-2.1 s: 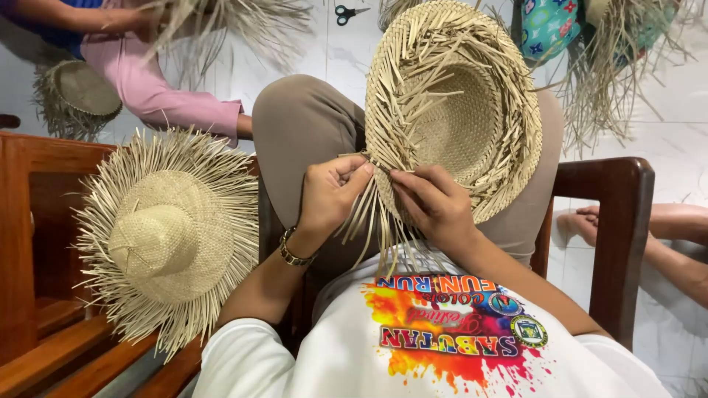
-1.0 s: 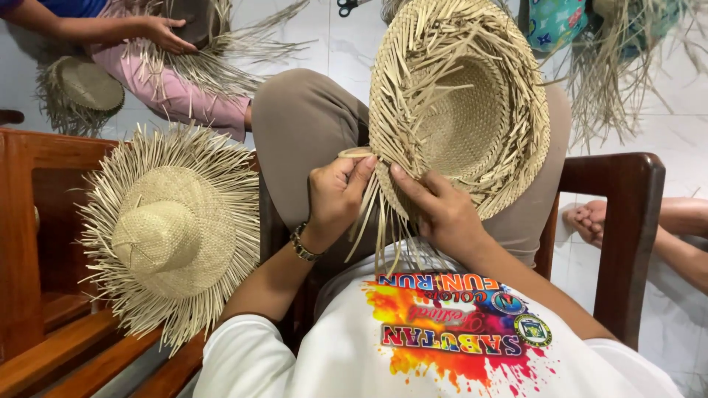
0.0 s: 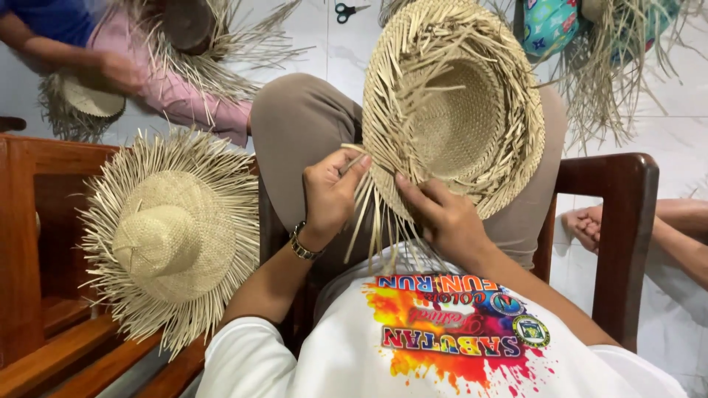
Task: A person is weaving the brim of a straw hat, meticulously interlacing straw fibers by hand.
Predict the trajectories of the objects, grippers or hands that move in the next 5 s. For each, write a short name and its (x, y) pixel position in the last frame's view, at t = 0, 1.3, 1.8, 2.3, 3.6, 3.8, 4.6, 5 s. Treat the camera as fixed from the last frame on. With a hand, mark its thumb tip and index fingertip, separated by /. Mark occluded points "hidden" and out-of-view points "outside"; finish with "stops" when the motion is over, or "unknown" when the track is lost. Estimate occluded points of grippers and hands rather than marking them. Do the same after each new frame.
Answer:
thin metal weaving needle: hidden (438, 184) (425, 161) (437, 158) (393, 172) stops
right hand: (418, 203)/(400, 182) (450, 213)/(443, 185) (423, 196)/(425, 152) (425, 193)/(442, 150) (422, 203)/(396, 179) (422, 202)/(397, 178) (429, 201)/(403, 179) (430, 201)/(402, 179)

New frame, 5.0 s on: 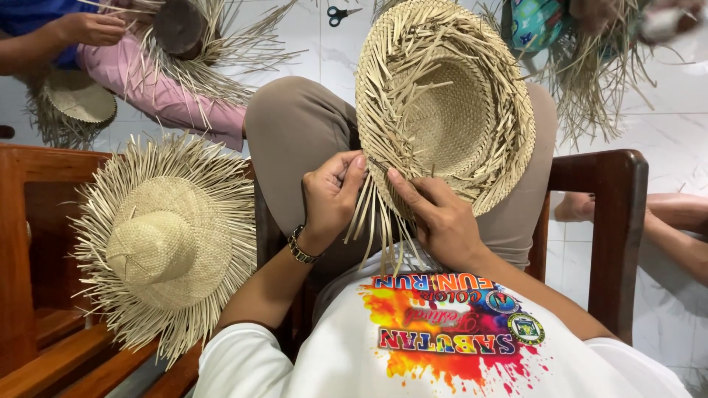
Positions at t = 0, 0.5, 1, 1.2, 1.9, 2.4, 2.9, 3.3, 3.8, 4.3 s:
woven straw hat with tucked brim: (445, 109) (447, 109) (447, 109) (447, 111) (446, 110) (455, 140) (453, 135) stops
thin metal weaving needle: (385, 169) (385, 169) (382, 167) (383, 168) (382, 166) (434, 187) (419, 177) (425, 166) (412, 149) (406, 180)
left hand: (359, 161)/(369, 157) (358, 161)/(368, 155) (357, 161)/(367, 155) (357, 160)/(367, 156) (358, 160)/(366, 156) (358, 144)/(364, 142) (359, 149)/(367, 144) (359, 149)/(366, 146) (360, 149)/(367, 146) (358, 142)/(368, 151)
right hand: (420, 200)/(391, 178) (421, 200)/(392, 179) (423, 202)/(391, 176) (414, 195)/(386, 173) (407, 194)/(388, 174) (436, 204)/(449, 211) (404, 169)/(401, 165) (405, 170)/(409, 164) (388, 190)/(404, 193) (382, 195)/(391, 202)

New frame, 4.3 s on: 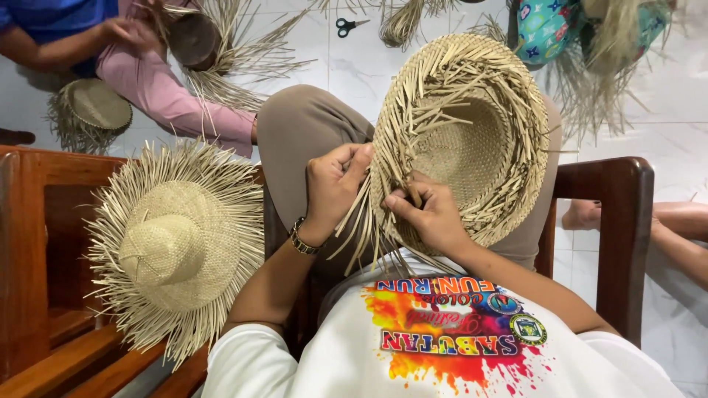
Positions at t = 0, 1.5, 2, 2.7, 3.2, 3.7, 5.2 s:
thin metal weaving needle: (413, 186) (402, 189) (400, 187) (401, 186) (397, 186) (395, 184) (386, 177)
left hand: (367, 148)/(376, 157) (367, 178)/(371, 177) (365, 171)/(369, 176) (366, 168)/(367, 182) (366, 169)/(370, 181) (363, 165)/(366, 179) (361, 156)/(371, 168)
right hand: (388, 200)/(397, 207) (422, 218)/(411, 198) (418, 214)/(407, 194) (422, 216)/(410, 194) (421, 214)/(406, 194) (412, 211)/(401, 192) (405, 209)/(392, 187)

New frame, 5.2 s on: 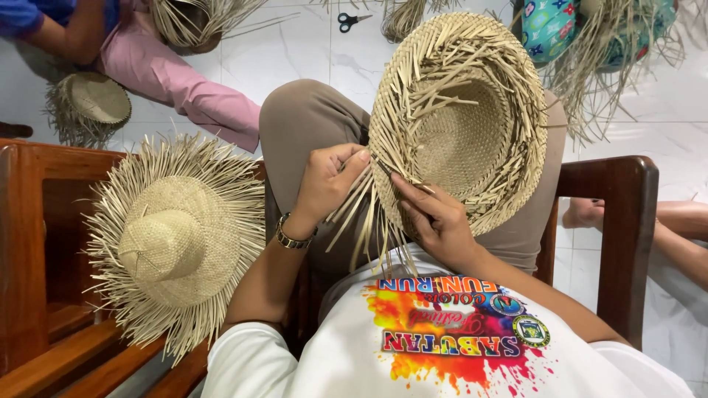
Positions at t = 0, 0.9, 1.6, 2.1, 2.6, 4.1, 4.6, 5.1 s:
left hand: (363, 150)/(373, 162) (364, 159)/(375, 172) (358, 144)/(379, 149) (361, 156)/(373, 174) (358, 145)/(358, 150) (360, 142)/(359, 147) (375, 157)/(376, 156) (369, 155)/(372, 152)
right hand: (408, 204)/(395, 181) (391, 189)/(381, 162) (393, 190)/(383, 164) (392, 191)/(382, 165) (397, 190)/(387, 166) (392, 190)/(384, 166) (395, 188)/(387, 164) (401, 193)/(393, 180)

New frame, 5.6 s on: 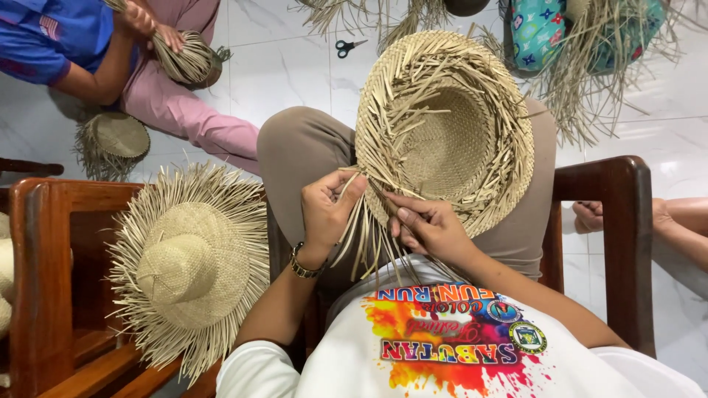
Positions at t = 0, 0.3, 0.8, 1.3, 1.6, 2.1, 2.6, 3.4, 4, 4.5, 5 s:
woven straw hat with tucked brim: (445, 136) (445, 135) (443, 136) (440, 133) (440, 132) (442, 133) (440, 131) (437, 130) (442, 145) (448, 151) (457, 150)
thin metal weaving needle: (382, 191) (377, 186) (375, 186) (393, 200) (399, 204) (391, 196) (382, 187) (373, 182) (428, 199) (437, 203) (443, 199)
left hand: (362, 176)/(362, 177) (357, 170)/(363, 175) (358, 171)/(361, 174) (355, 167)/(357, 164) (353, 168)/(356, 163) (356, 174)/(358, 167) (350, 173)/(357, 165) (349, 175)/(356, 167) (349, 163)/(355, 160) (356, 169)/(359, 168) (366, 151)/(371, 141)
right hand: (400, 212)/(384, 194) (406, 216)/(380, 194) (403, 218)/(380, 197) (414, 224)/(394, 207) (421, 229)/(402, 211) (436, 193)/(445, 150) (420, 214)/(386, 196) (393, 214)/(379, 185) (433, 211)/(440, 218) (434, 216)/(435, 216) (442, 214)/(447, 219)

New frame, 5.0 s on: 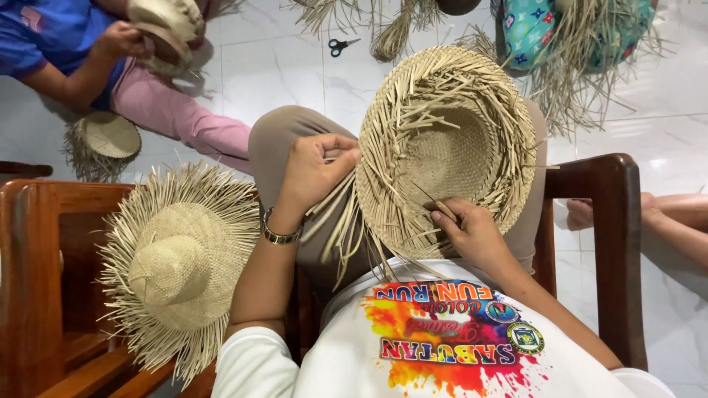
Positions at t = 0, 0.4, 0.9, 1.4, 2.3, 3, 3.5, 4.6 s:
woven straw hat with tucked brim: (447, 151) (444, 151) (429, 141) stops
thin metal weaving needle: (434, 200) (400, 191) (391, 180) (369, 182) stops
left hand: (356, 153)/(361, 143) (350, 170)/(356, 152) (345, 167)/(350, 150) stops
right hand: (432, 214)/(438, 220) (376, 206)/(408, 212) (386, 199)/(384, 171) (391, 213)/(375, 191) (380, 211)/(368, 187) stops

